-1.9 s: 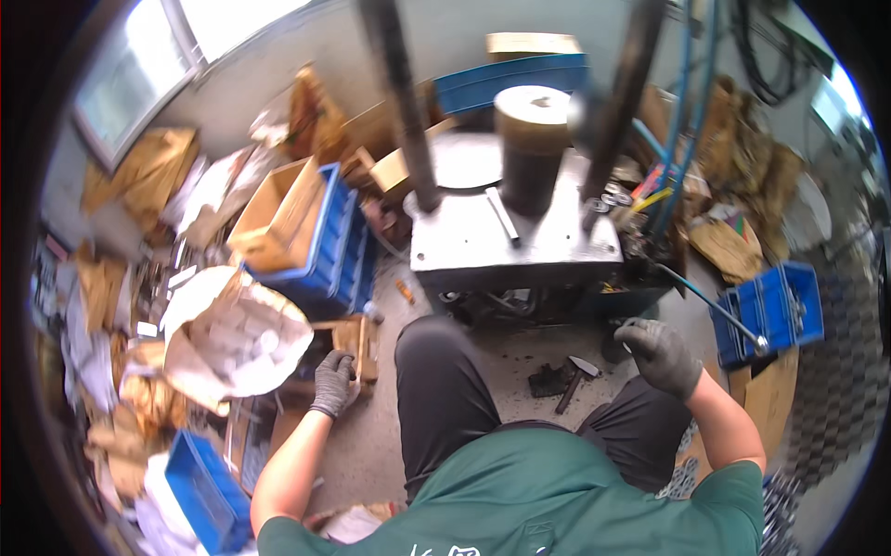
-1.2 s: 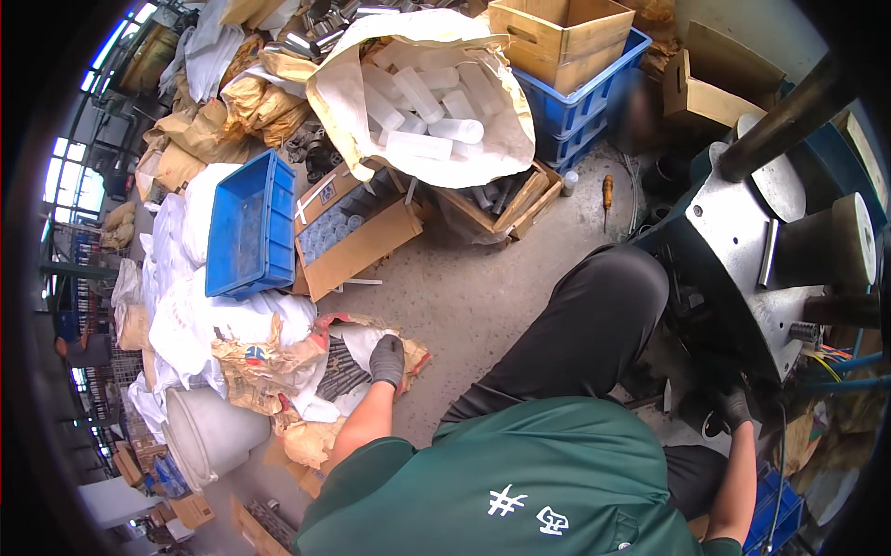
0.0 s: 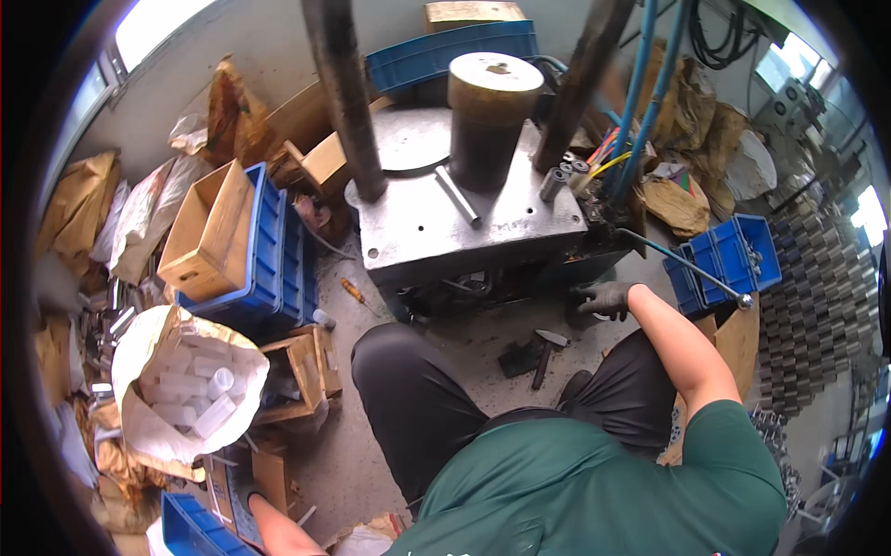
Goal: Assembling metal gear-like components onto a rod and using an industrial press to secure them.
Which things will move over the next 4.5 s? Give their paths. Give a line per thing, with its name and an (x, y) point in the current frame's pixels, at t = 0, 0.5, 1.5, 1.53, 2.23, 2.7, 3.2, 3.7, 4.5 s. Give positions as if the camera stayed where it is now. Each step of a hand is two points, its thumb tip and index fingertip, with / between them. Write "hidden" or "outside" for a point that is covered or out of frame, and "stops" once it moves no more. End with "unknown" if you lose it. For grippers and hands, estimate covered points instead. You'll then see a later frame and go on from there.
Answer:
steel rod with collar: hidden hidden hidden hidden hidden (342, 467) (351, 409) (348, 425) (318, 383)
small metal bearing: hidden hidden hidden hidden hidden hidden (579, 167) (570, 159) (582, 201)
left hand: (247, 479)/(243, 484) outside (377, 549)/(369, 543) (374, 548)/(366, 543) (363, 542)/(358, 541) (331, 475)/(331, 465) (382, 433)/(375, 425) (375, 418)/(361, 422) (318, 403)/(315, 396)
right hand: (583, 313)/(583, 301) (591, 302)/(592, 304) (600, 302)/(603, 303) (600, 302)/(604, 303) (597, 314)/(588, 305) (579, 306)/(575, 302) (580, 284)/(574, 277) (575, 187)/(571, 167) (587, 203)/(585, 199)

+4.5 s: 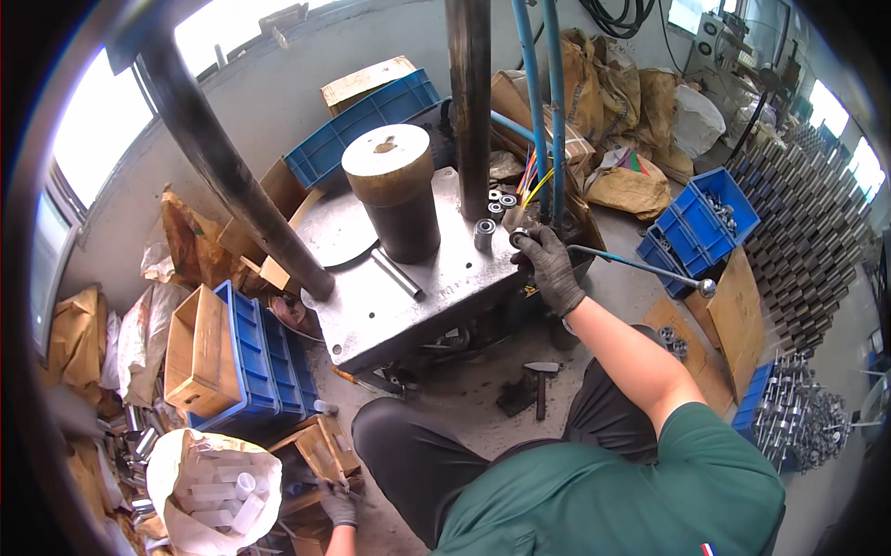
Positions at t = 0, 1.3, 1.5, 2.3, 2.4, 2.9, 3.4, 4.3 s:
steel rod with collar: (336, 466) (496, 281) (508, 284) (568, 285) (599, 299) (683, 390) (649, 395) (632, 393)
left hand: (340, 484)/(336, 478) (491, 334)/(488, 322) (491, 338)/(488, 324) (496, 343)/(494, 331) (493, 343)/(489, 336) (470, 367)/(478, 359) (464, 383)/(463, 376) (464, 401)/(459, 394)
right hand: (518, 241)/(517, 237) (532, 237)/(519, 225) (547, 230)/(529, 220) (562, 298)/(559, 297) (599, 310)/(600, 304) (693, 376)/(687, 384) (655, 388)/(652, 390) (621, 389)/(640, 390)

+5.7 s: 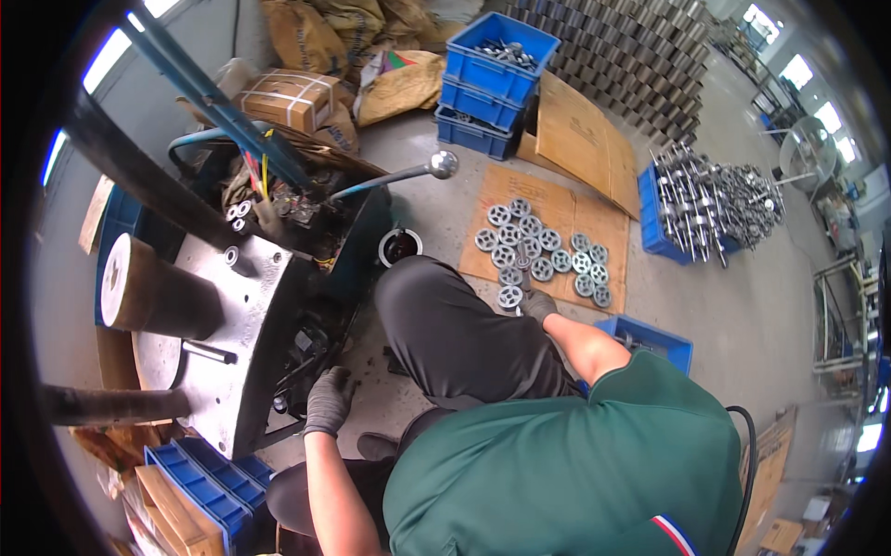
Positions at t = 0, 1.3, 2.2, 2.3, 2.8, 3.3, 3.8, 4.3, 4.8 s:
steel rod with collar: (526, 285) (478, 285) (428, 233) (332, 263) (263, 364) (257, 358) (240, 355) (155, 348) (52, 286)
spoked metal gear: hidden hidden (452, 326) (391, 351) (362, 373) (358, 367) (334, 362) (239, 368) (111, 278)
blue press lever with ball knob: (390, 179) (390, 179) (390, 179) (390, 179) (390, 179) (373, 184) (368, 186) (358, 190) (335, 196)
small metal bearing: hidden hidden (427, 227) (329, 258) (261, 364) (257, 358) (240, 355) (157, 348) (54, 285)
left hand: (353, 383)/(346, 373) (350, 413)/(346, 406) (361, 360)/(346, 336) (361, 364)/(343, 329) (339, 357)/(346, 353) (330, 350)/(340, 347) (306, 347)/(321, 344) (224, 354)/(223, 353) (101, 269)/(97, 273)
right hand: (520, 299)/(523, 297) (500, 317)/(502, 306) (438, 315)/(428, 294) (372, 345)/(373, 318) (362, 251)/(342, 253) (408, 194)/(382, 165) (415, 187)/(398, 188) (383, 209)/(384, 185) (363, 220)/(343, 182)

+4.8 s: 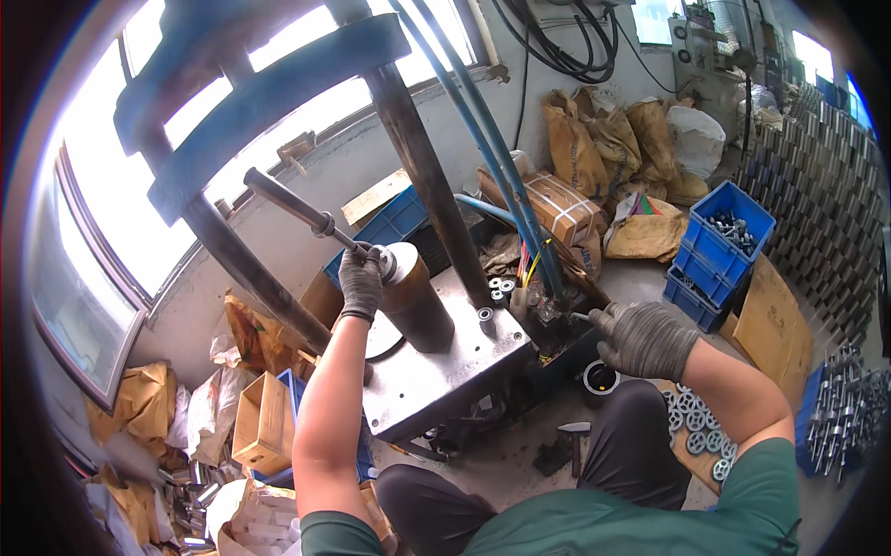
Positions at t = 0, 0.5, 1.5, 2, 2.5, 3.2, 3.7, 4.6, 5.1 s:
steel rod with collar: (320, 222) (331, 194) (340, 188) (339, 189) (340, 187) (340, 184) (343, 188) stops
blue press lever with ball knob: (588, 318) (593, 320) (604, 323) (604, 323) (616, 341) (619, 338) (602, 309) (617, 340) (620, 348)
small metal bearing: (323, 224) (331, 194) (341, 188) (339, 189) (341, 184) (341, 184) (344, 189) stops
left hand: (375, 248)/(370, 249) (381, 237)/(377, 239) (379, 234)/(380, 240) (349, 194)/(343, 192) (339, 179)/(344, 180) (338, 183)/(345, 178) (340, 189)/(348, 183) (340, 188)/(346, 185) (336, 194)/(344, 188)
right hand: (606, 347)/(602, 315) (609, 352)/(614, 333) (625, 354)/(626, 337) (625, 353)/(623, 336) (639, 388)/(637, 376) (649, 387)/(644, 378) (624, 287)/(617, 284) (642, 389)/(636, 377) (645, 403)/(647, 398)

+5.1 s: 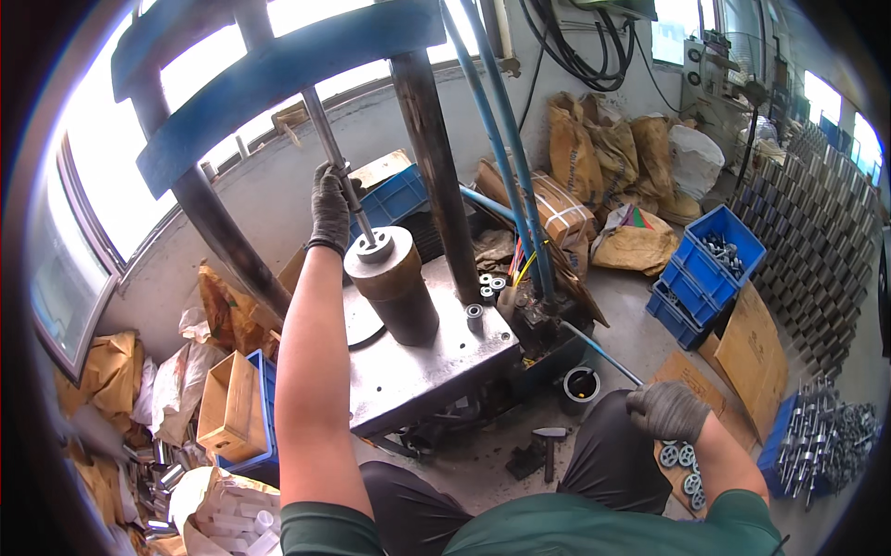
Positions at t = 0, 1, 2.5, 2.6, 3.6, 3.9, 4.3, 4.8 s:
steel rod with collar: (338, 167) (342, 174) (350, 189) (350, 190) (352, 195) stops
blue press lever with ball knob: (610, 359) (596, 323) (613, 357) (613, 357) (614, 353) (612, 350) (611, 348) (604, 323)
small metal bearing: (341, 167) (343, 174) (351, 190) (351, 191) (355, 201) stops
left hand: (332, 167)/(341, 162) (365, 210)/(371, 217) (353, 210)/(366, 213) (353, 211)/(366, 213) (358, 219)/(369, 220) stops
right hand: (635, 417)/(636, 411) (619, 326)/(619, 303) (634, 415)/(638, 409) (634, 415)/(638, 410) (639, 404)/(632, 392) (639, 400)/(631, 387) (640, 397)/(630, 386) (632, 303)/(628, 294)

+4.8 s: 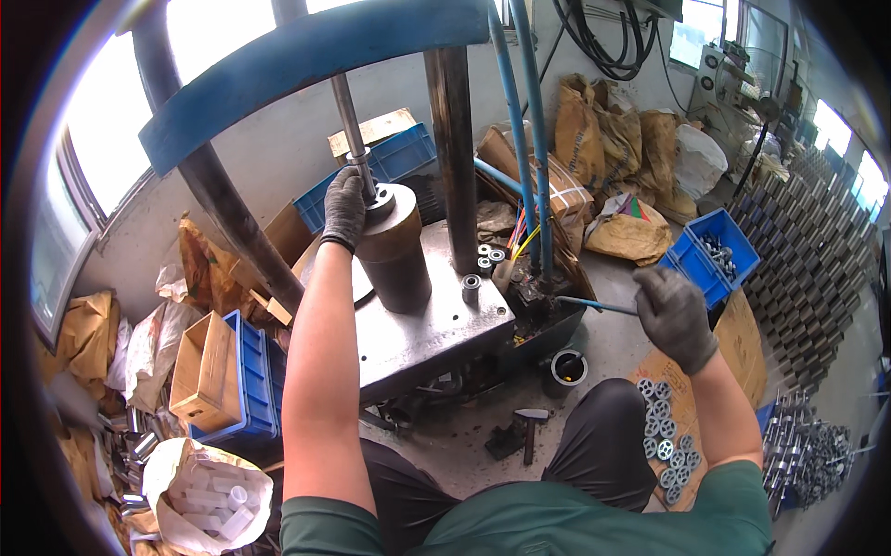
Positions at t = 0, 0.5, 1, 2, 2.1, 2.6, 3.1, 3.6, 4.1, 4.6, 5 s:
steel rod with collar: (356, 150) (354, 146) (354, 148) (361, 145) (361, 145) (361, 145) (361, 145) (350, 147) (327, 142) (318, 139) (338, 120)
spoked metal gear: (377, 200) (375, 201) (370, 204) (368, 203) (368, 203) (368, 203) (368, 203) (366, 205) (365, 188) (365, 175) (371, 166)
blue press lever with ball knob: (607, 307) (591, 258) (592, 259) (595, 272) (597, 280) (621, 322) (621, 322) (621, 322) (621, 322) (621, 322) (605, 314)
small metal bearing: (483, 263) (483, 263) (483, 263) (483, 263) (483, 263) (469, 286) (482, 309) (498, 337) (412, 222) (395, 204) (393, 202)
left hand: (357, 179)/(368, 172) (357, 160)/(364, 164) (342, 161)/(358, 168) (466, 290)/(471, 281) (462, 290)/(463, 280) (460, 290)/(462, 281) (481, 357)/(476, 336) (351, 144)/(346, 144) (323, 141)/(342, 155) (310, 135)/(335, 144) (332, 115)/(351, 131)
right hand: (645, 290)/(642, 280) (599, 168)/(601, 167) (589, 173)/(596, 168) (614, 205)/(612, 193) (623, 223)/(618, 211) (576, 371)/(573, 343) (491, 379)/(487, 361) (495, 352)/(491, 342) (414, 234)/(413, 221) (471, 304)/(472, 299) (634, 347)/(642, 335)

